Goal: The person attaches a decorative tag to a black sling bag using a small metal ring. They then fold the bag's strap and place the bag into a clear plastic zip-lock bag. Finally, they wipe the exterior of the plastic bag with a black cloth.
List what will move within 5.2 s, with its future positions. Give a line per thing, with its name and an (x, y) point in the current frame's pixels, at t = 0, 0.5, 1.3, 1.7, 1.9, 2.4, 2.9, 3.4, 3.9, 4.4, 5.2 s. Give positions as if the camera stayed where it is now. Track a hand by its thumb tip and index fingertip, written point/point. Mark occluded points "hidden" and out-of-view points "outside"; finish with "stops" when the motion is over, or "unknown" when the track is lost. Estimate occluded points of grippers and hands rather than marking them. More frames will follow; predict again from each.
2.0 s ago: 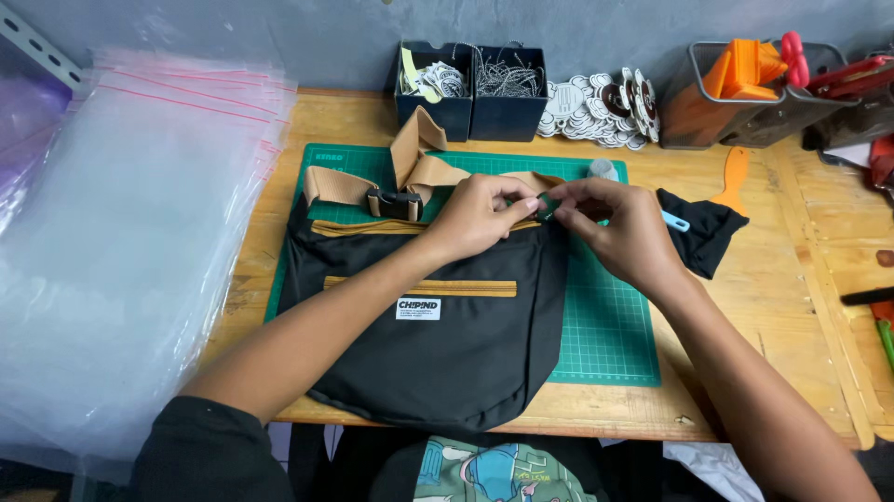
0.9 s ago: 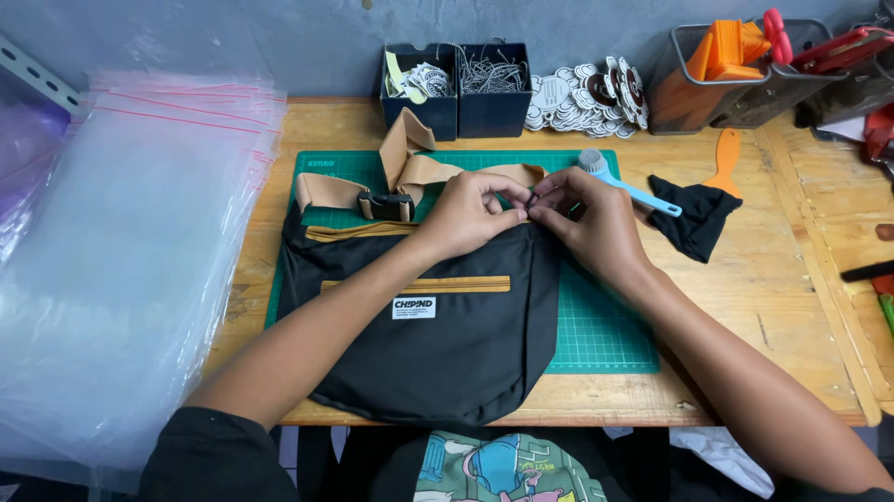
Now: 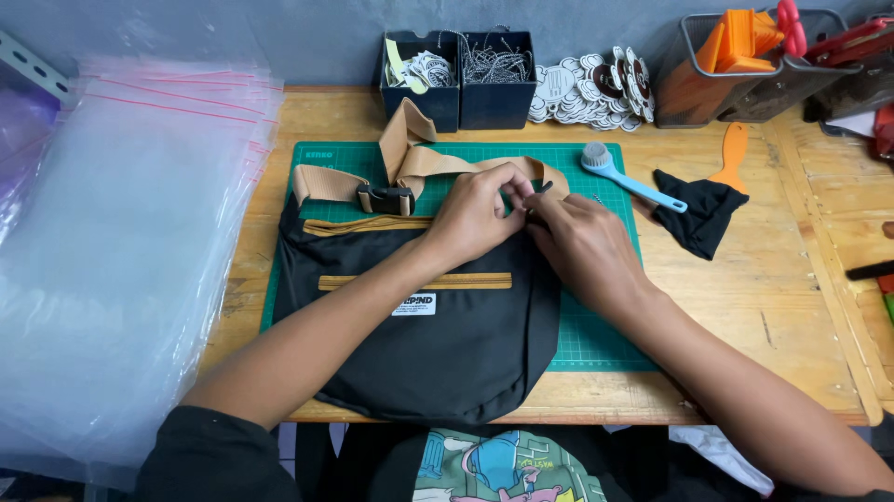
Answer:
brown and white skull-and-crossbones tag: hidden hidden hidden hidden hidden hidden hidden hidden (612, 74) (599, 97) (581, 158)
small thin metal ring: (529, 208) (533, 210) (533, 208) (534, 207) (535, 208) (534, 209) (542, 197) (552, 182) stops
left hand: (521, 212)/(530, 196) (522, 210)/(536, 189) (522, 213)/(533, 193) (522, 215)/(533, 198) (523, 214)/(534, 197) (516, 207)/(529, 185) (534, 196)/(535, 147) (545, 199)/(546, 191) (540, 184)/(543, 184) (541, 181)/(546, 187) (539, 182)/(543, 179)
right hand: (542, 230)/(532, 214) (540, 219)/(537, 186) (536, 216)/(531, 175) (537, 214)/(530, 163) (539, 216)/(532, 167) (556, 206)/(550, 197) (547, 200)/(540, 195) (572, 154)/(569, 162) (607, 72)/(623, 74) (637, 70)/(638, 89) (621, 178)/(606, 130)

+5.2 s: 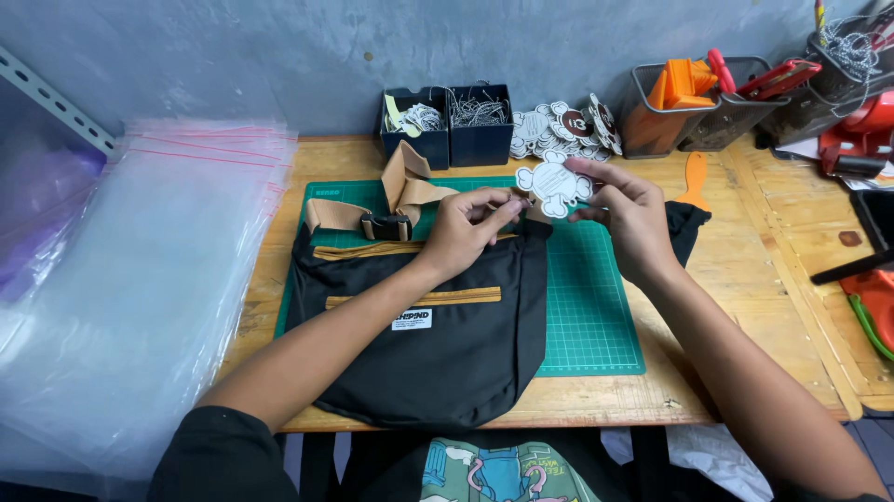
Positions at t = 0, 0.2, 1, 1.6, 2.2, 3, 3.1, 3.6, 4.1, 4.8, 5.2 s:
brown and white skull-and-crossbones tag: (553, 184) (547, 182) (561, 226) (552, 229) (551, 227) (556, 228) (557, 226) (551, 230) (550, 238) (537, 252) (536, 253)
small thin metal ring: (527, 201) (525, 200) (530, 203) (534, 207) (536, 207) (538, 208) (539, 208) (536, 209) (533, 213) (526, 218) (524, 222)
left hand: (517, 205)/(522, 203) (519, 203)/(523, 201) (520, 203)/(524, 205) (521, 205)/(525, 204) (524, 214)/(534, 200) (524, 223)/(536, 203) (527, 223)/(540, 201) (523, 222)/(537, 201) (523, 221)/(535, 200) (521, 215)/(519, 178) (521, 226)/(525, 177)
right hand: (589, 199)/(572, 160) (570, 203)/(561, 165) (564, 210)/(557, 204) (553, 217)/(545, 208) (551, 213)/(544, 204) (551, 211)/(545, 203) (553, 211)/(544, 202) (546, 216)/(548, 185) (534, 216)/(536, 207) (529, 221)/(531, 212) (525, 224)/(529, 211)

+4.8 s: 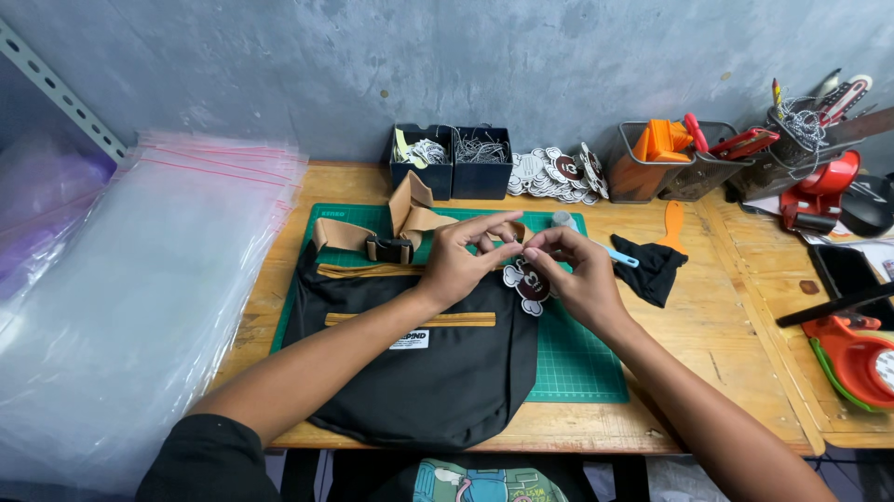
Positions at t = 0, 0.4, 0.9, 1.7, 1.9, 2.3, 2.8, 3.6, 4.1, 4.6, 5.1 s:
brown and white skull-and-crossbones tag: (532, 282) (532, 282) (539, 288) (503, 287) (504, 290) (521, 285) stops
left hand: (519, 246)/(520, 213) (518, 256)/(525, 212) (522, 257)/(527, 204) (519, 251)/(532, 227) (520, 255)/(523, 234) (517, 253)/(518, 247) (513, 235)/(514, 241) (512, 232)/(516, 237) (506, 234)/(505, 245) (513, 234)/(511, 246) (517, 249)/(519, 250)

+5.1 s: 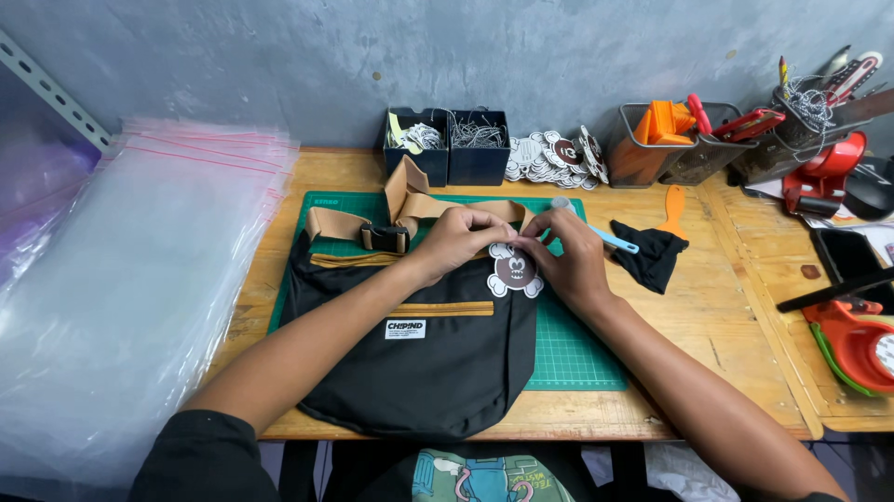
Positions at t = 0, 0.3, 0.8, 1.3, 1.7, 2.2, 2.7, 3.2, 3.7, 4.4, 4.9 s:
brown and white skull-and-crossbones tag: (515, 269) (514, 271) (518, 271) (523, 270) (523, 270) (522, 268) (514, 266) (507, 269) (506, 267) (521, 265) (496, 299)
small thin metal ring: (511, 237) (510, 240) (512, 237) (516, 236) (516, 235) (519, 236) (514, 236) (508, 236) (511, 234) (522, 240) (498, 273)
left hand: (516, 235)/(518, 236) (512, 235)/(517, 236) (511, 230)/(516, 227) (511, 233)/(522, 223) (514, 233)/(522, 222) (520, 233)/(526, 221) (511, 232)/(516, 220) (504, 221)/(506, 210) (511, 235)/(513, 203) (492, 226)/(499, 210) (480, 264)/(476, 261)
right hand: (512, 237)/(524, 233) (513, 241)/(526, 238) (517, 238)/(519, 235) (520, 242)/(519, 240) (520, 242)/(520, 238) (520, 241)/(520, 237) (518, 236)/(517, 236) (510, 247)/(513, 240) (514, 243)/(514, 239) (525, 234)/(523, 231) (507, 280)/(504, 275)

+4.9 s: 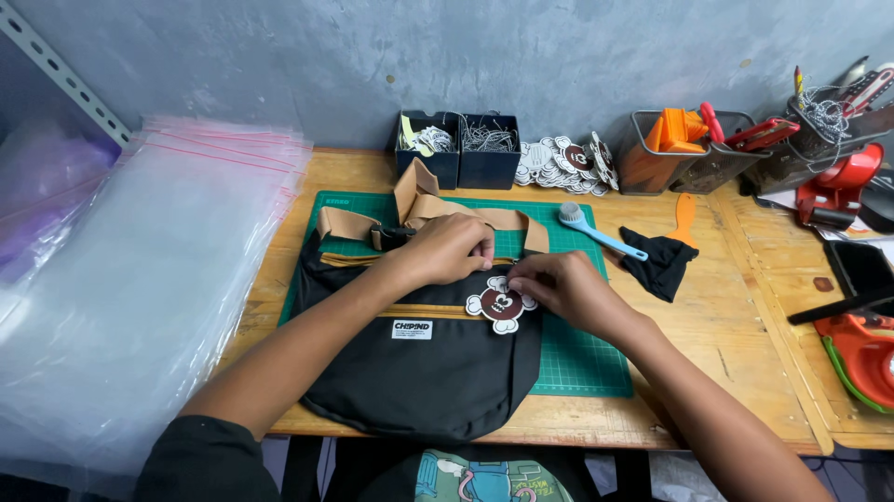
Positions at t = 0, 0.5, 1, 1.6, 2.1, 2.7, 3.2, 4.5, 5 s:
brown and white skull-and-crossbones tag: (501, 303) (525, 302) (506, 292) stops
small thin metal ring: (504, 276) hidden hidden (499, 258) stops
left hand: (487, 267)/(482, 263) (383, 252)/(388, 206) (373, 221)/(390, 187) (196, 135)/(201, 149) (196, 132)/(207, 139) (208, 135)/(212, 142) (189, 138)/(197, 146) (409, 228)/(411, 227) (429, 220)/(431, 226)
right hand: (513, 284)/(510, 278) (510, 279)/(516, 276) (454, 224)/(451, 213) (591, 137)/(588, 160) (558, 163)/(554, 168) (591, 138)/(594, 135) (579, 155)/(582, 142) (484, 223)/(493, 219) (467, 235)/(457, 220)

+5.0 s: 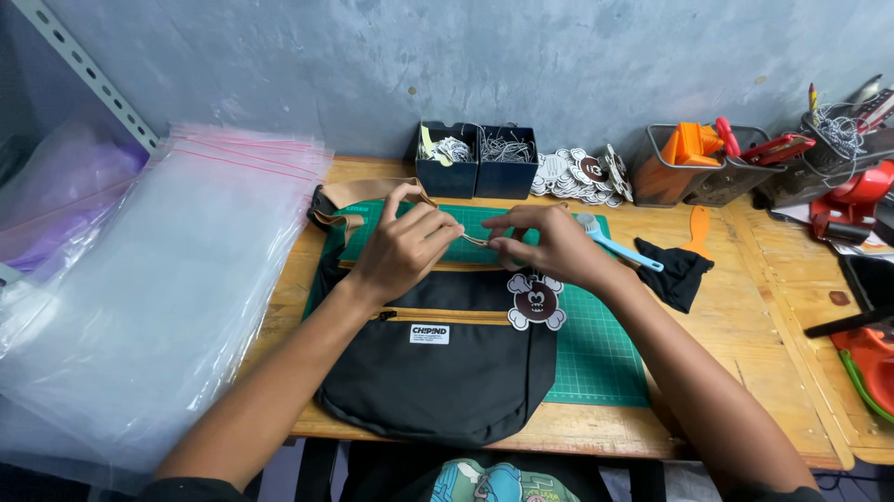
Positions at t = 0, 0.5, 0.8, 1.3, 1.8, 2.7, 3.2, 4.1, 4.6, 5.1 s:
black sling bag with tan strap: (433, 344) (433, 345) (432, 344) (433, 345) (434, 346) (433, 340) (433, 350) (461, 342) (461, 343) (460, 350)
left hand: (456, 228)/(457, 234) (461, 234)/(458, 230) (467, 234)/(470, 203) (466, 235)/(466, 203) (457, 213)/(443, 233) (334, 216)/(331, 190) (318, 186)/(305, 169) (252, 157)/(238, 168) (271, 173)/(263, 191) (305, 176)/(306, 169)
right hand: (491, 244)/(482, 229) (493, 242)/(491, 205) (483, 239)/(477, 204) (487, 231)/(478, 202) (485, 228)/(472, 203) (530, 218)/(525, 207) (584, 230)/(569, 233) (617, 234)/(595, 242) (586, 253)/(575, 250) (578, 276)/(576, 282)

